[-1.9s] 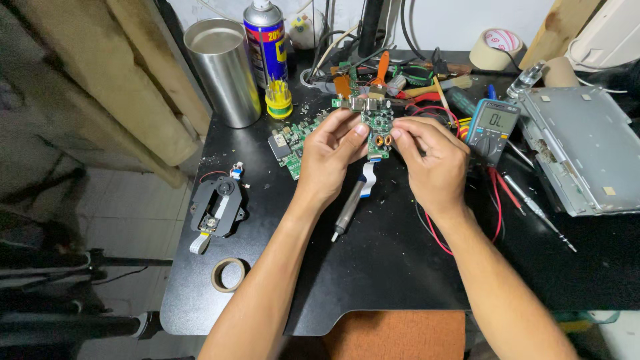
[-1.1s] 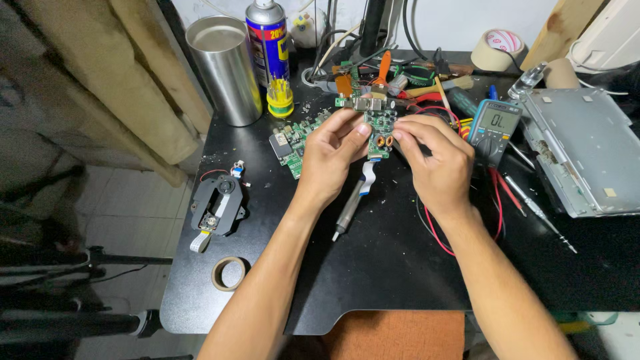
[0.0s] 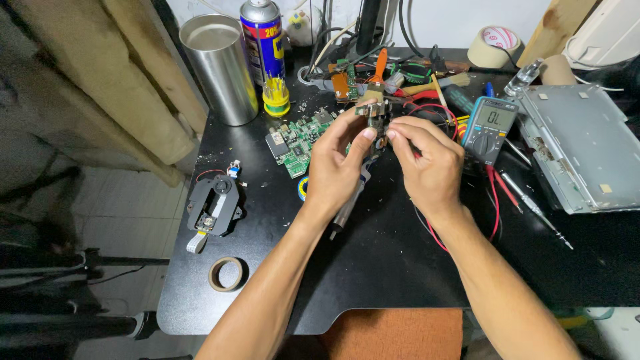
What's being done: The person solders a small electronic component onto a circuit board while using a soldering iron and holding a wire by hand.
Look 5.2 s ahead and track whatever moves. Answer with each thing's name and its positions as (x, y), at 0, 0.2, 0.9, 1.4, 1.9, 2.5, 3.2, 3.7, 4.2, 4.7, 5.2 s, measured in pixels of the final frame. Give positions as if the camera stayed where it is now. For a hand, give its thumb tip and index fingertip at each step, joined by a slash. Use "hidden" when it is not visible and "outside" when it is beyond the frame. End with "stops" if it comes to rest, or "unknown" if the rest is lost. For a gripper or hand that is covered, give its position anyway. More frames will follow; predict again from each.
small green circuit board with ribbon cable: (376, 123) (377, 123) (378, 120) (388, 118) (405, 123) (408, 129) (394, 123) (378, 134) (362, 139) (411, 221) (408, 215)
small copper toroid coil: hidden hidden hidden hidden hidden hidden hidden hidden (399, 126) (416, 121) (408, 131)
left hand: (373, 133)/(373, 105) (374, 132)/(372, 103) (372, 129)/(373, 100) (375, 130)/(379, 101) (375, 134)/(377, 111) (380, 135)/(380, 118) (378, 134)/(380, 106) (365, 127)/(379, 118) (357, 123)/(367, 129) (413, 212)/(406, 205) (390, 144)/(389, 131)
right hand: (394, 132)/(395, 125) (393, 134)/(393, 124) (380, 141)/(394, 123) (382, 148)/(389, 122) (413, 139)/(390, 124) (410, 142)/(392, 131) (389, 143)/(401, 115) (396, 136)/(393, 124) (414, 130)/(407, 117) (431, 126)/(421, 114) (418, 136)/(416, 133)

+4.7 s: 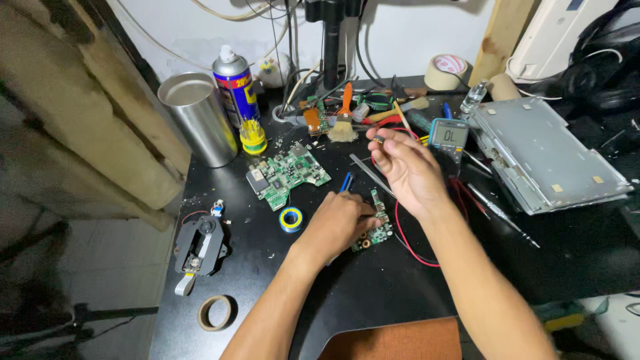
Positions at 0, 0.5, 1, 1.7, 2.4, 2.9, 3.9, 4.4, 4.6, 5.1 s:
small copper toroid coil: (379, 140) (371, 150) (364, 159) (358, 158) (350, 161) (357, 156) (349, 159) (351, 166) (348, 162) (347, 159)
metal tweezers: (371, 174) (371, 174) (371, 174) (371, 174) (371, 174) (371, 174) (371, 174) (371, 174) (371, 167) (383, 150)
left hand: (381, 223)/(376, 217) (351, 161)/(348, 149) (360, 165)/(357, 154) (350, 164)/(351, 157) (352, 164)/(343, 159) (351, 162)/(345, 156) (352, 167)/(349, 159) (346, 167)/(346, 159) (344, 167)/(343, 159) (346, 165)/(346, 151)
right hand: (392, 144)/(383, 134) (381, 153)/(379, 151) (371, 162)/(369, 160) (368, 164)/(364, 157) (360, 170)/(356, 162) (366, 163)/(360, 152) (356, 170)/(356, 161) (392, 152)/(393, 144) (380, 173)/(382, 165) (384, 153)/(378, 145)

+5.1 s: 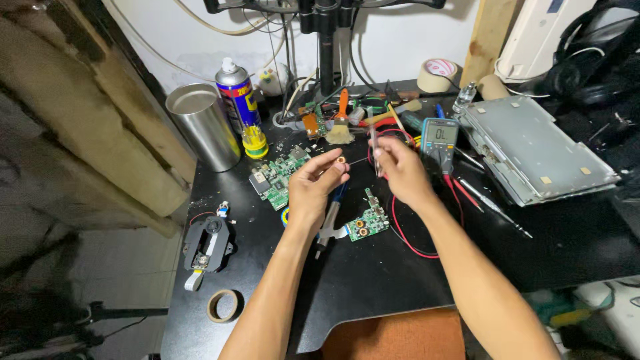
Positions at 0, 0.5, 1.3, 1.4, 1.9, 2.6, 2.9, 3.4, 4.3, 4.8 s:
metal tweezers: (375, 150) (387, 150) (383, 160) (359, 157) (356, 160) (352, 161) (355, 159) (355, 160) (352, 159) (370, 161)
right hand: (376, 153)/(371, 145) (380, 148)/(384, 143) (378, 150)/(372, 144) (365, 153)/(359, 149) (361, 162)/(358, 164) (356, 163)/(351, 166) (359, 161)/(352, 164) (359, 161)/(351, 162) (357, 161)/(349, 162) (352, 165)/(354, 154)

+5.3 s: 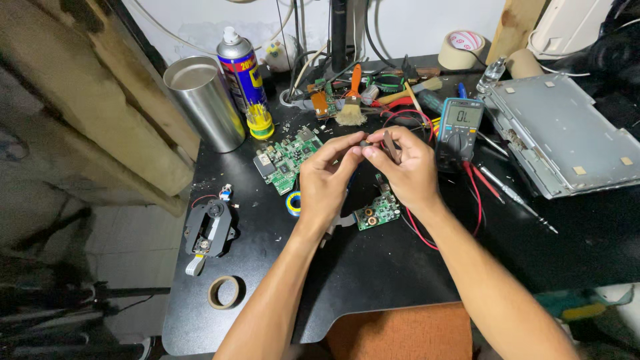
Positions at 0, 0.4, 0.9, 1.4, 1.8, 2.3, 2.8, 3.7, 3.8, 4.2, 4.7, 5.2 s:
small copper toroid coil: (363, 144) (370, 147) (382, 141) outside outside outside outside (324, 110) stops
metal tweezers: (392, 148) (398, 147) (385, 160) (416, 185) stops
blue-handled soldering iron: hidden hidden hidden hidden outside outside outside (437, 83) (423, 91) (407, 107) (403, 111) (404, 113)
left hand: (359, 150)/(363, 135) (368, 155)/(368, 141) (378, 149)/(379, 138) outside outside outside outside (319, 117)/(319, 105) stops
right hand: (369, 151)/(372, 138) (378, 153)/(372, 143) (408, 169)/(403, 160) (629, 160)/(636, 146) outside outside outside (446, 88)/(462, 80) (432, 94)/(448, 87) (422, 114)/(434, 103) (423, 117)/(433, 105) (422, 121)/(432, 109)

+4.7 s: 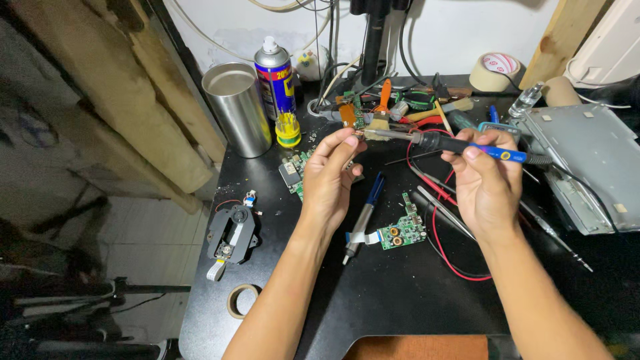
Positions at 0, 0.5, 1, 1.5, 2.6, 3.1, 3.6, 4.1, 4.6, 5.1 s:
left hand: (352, 140)/(352, 131) (353, 142)/(354, 132) (352, 142)/(354, 134) (351, 144)/(354, 135) (358, 146)/(359, 130) (360, 147)/(359, 131) (358, 148)/(358, 131) (354, 144)/(356, 135) (359, 147)/(356, 132) (362, 149)/(357, 132)
right hand: (470, 152)/(483, 140) (469, 155)/(481, 143) (466, 156)/(479, 144) (466, 156)/(479, 144) (483, 141)/(483, 140) (484, 139)/(482, 139) (483, 139)/(480, 138) (491, 135)/(486, 136) (489, 136)/(484, 135) (484, 138)/(481, 136)

